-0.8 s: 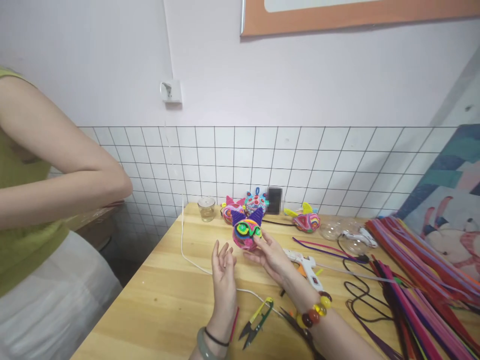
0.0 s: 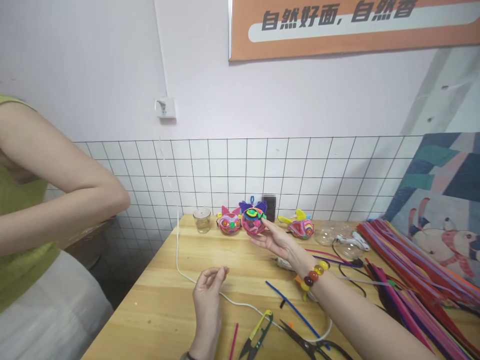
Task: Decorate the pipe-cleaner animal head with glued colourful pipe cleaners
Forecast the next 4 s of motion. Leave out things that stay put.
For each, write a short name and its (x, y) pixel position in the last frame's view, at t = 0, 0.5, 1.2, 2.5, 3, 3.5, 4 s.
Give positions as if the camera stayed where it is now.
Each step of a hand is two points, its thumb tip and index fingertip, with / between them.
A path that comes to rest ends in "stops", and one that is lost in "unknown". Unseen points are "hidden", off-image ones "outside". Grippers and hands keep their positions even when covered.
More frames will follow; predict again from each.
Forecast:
pipe-cleaner animal head with purple ears: (253, 220) (241, 239) (233, 247) (230, 238) (232, 239) (224, 244) (219, 246)
left hand: (224, 268)/(219, 271) (225, 255)/(228, 254) (221, 252)/(224, 253) (222, 254)/(228, 249) (196, 248)/(200, 252) (206, 243)/(212, 258) (198, 253)/(194, 242)
right hand: (261, 219)/(256, 220) (249, 237)/(243, 238) (239, 247)/(238, 243) (237, 237)/(234, 240) (239, 235)/(232, 239) (231, 240)/(219, 246) (226, 244)/(221, 247)

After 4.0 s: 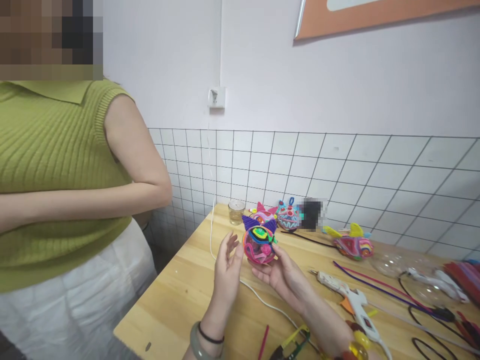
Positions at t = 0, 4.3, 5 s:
pipe-cleaner animal head with purple ears: (259, 243) (253, 252) (267, 258)
left hand: (239, 244)/(232, 232) (243, 246)/(252, 243) (249, 245)/(266, 245)
right hand: (267, 243)/(261, 244) outside/(269, 332) (288, 319)/(276, 288)

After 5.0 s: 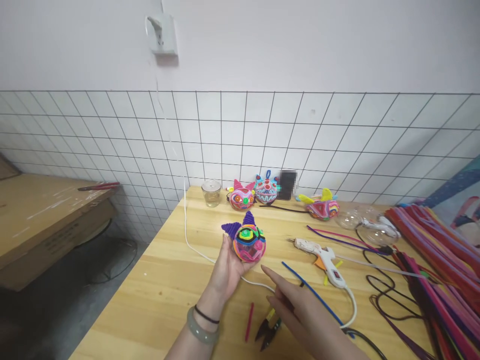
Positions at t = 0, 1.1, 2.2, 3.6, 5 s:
pipe-cleaner animal head with purple ears: (248, 242) (231, 234) (241, 238) (234, 235) (247, 242)
blue pipe cleaner: (311, 291) (311, 291) (260, 252) (269, 270) (269, 270)
long pink pipe cleaner: (339, 236) (339, 236) (339, 236) (328, 225) (256, 255)
left hand: (227, 232)/(247, 228) (228, 234)/(226, 223) (224, 231)/(236, 225) (218, 230)/(226, 222) (240, 239)/(240, 231)
right hand: (273, 298)/(259, 269) (275, 318)/(265, 321) (266, 254)/(261, 257) (333, 222)/(331, 226) (267, 264)/(254, 256)

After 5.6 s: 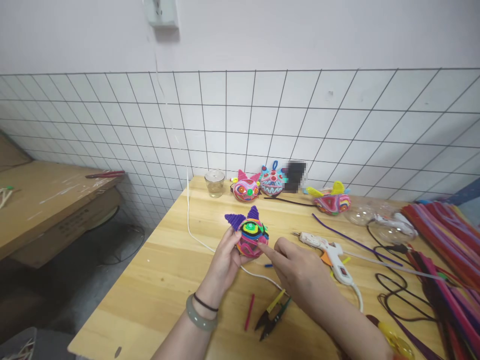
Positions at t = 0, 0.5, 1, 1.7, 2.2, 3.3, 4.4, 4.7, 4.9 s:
pipe-cleaner animal head with purple ears: (252, 238) (254, 241) (256, 245) (257, 247) (258, 249) (257, 247) (251, 240) stops
long pink pipe cleaner: (261, 246) (263, 245) (264, 250) (262, 254) (263, 258) (263, 254) (254, 249) stops
left hand: (242, 231)/(247, 223) (246, 234)/(252, 225) (248, 236)/(256, 229) (248, 236)/(257, 229) (250, 237)/(258, 227) (248, 236)/(256, 228) (241, 231)/(244, 223) stops
right hand: (280, 256)/(260, 246) (277, 251)/(268, 252) (274, 255)/(270, 255) (273, 262)/(272, 264) (272, 264)/(276, 272) (275, 261)/(269, 263) (270, 259)/(264, 262) (272, 259)/(263, 260) (276, 261)/(262, 256)

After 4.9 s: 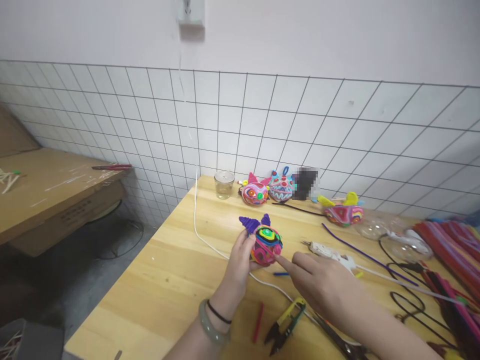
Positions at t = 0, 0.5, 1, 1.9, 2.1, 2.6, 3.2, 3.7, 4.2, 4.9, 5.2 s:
pipe-cleaner animal head with purple ears: (265, 244) (267, 245) (271, 248) (258, 238) (252, 240) (232, 229) (241, 229) (246, 205) (248, 212) (245, 221) (251, 218)
long pink pipe cleaner: (275, 256) (276, 253) (278, 255) (277, 275) (270, 301) (296, 248) (296, 256) (295, 268) stops
left hand: (257, 234)/(260, 227) (258, 237)/(260, 229) (257, 234)/(266, 231) (242, 227)/(255, 224) (236, 224)/(253, 221) (219, 223)/(234, 221) (222, 218)/(241, 215) (222, 226)/(222, 230) (222, 221)/(232, 222) (238, 224)/(241, 226) (247, 228)/(241, 227)
right hand: (295, 270)/(278, 263) (289, 266)/(275, 256) (293, 267)/(275, 259) (293, 300)/(276, 302) (299, 309)/(287, 320) (310, 253)/(301, 251) (247, 210)/(244, 213) (251, 196)/(250, 200) (251, 198)/(250, 203) (245, 206)/(246, 212) (251, 207)/(249, 211)

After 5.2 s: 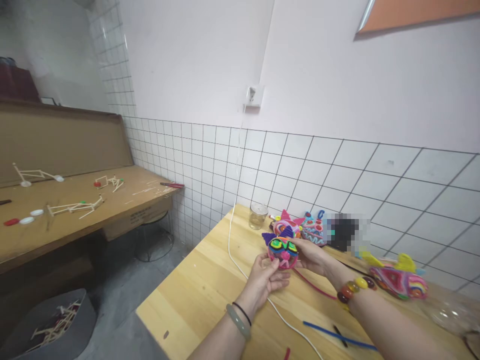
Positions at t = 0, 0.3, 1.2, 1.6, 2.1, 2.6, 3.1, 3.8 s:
pipe-cleaner animal head with purple ears: (283, 251) (283, 252) (283, 255) (287, 256) (282, 255) (289, 260) (292, 261) (288, 273)
left hand: (279, 258)/(271, 257) (265, 249)/(274, 256) (268, 252)/(285, 265) (272, 253)/(281, 259) (270, 253)/(271, 257) (280, 264)/(274, 252) (284, 269)/(279, 250) (286, 267)/(285, 258)
right hand: (283, 240)/(281, 244) (283, 241)/(281, 244) (282, 241)/(280, 246) (285, 245)/(282, 248) (286, 246)/(280, 249) (293, 246)/(285, 248) (291, 250)/(287, 247) (293, 260)/(286, 257)

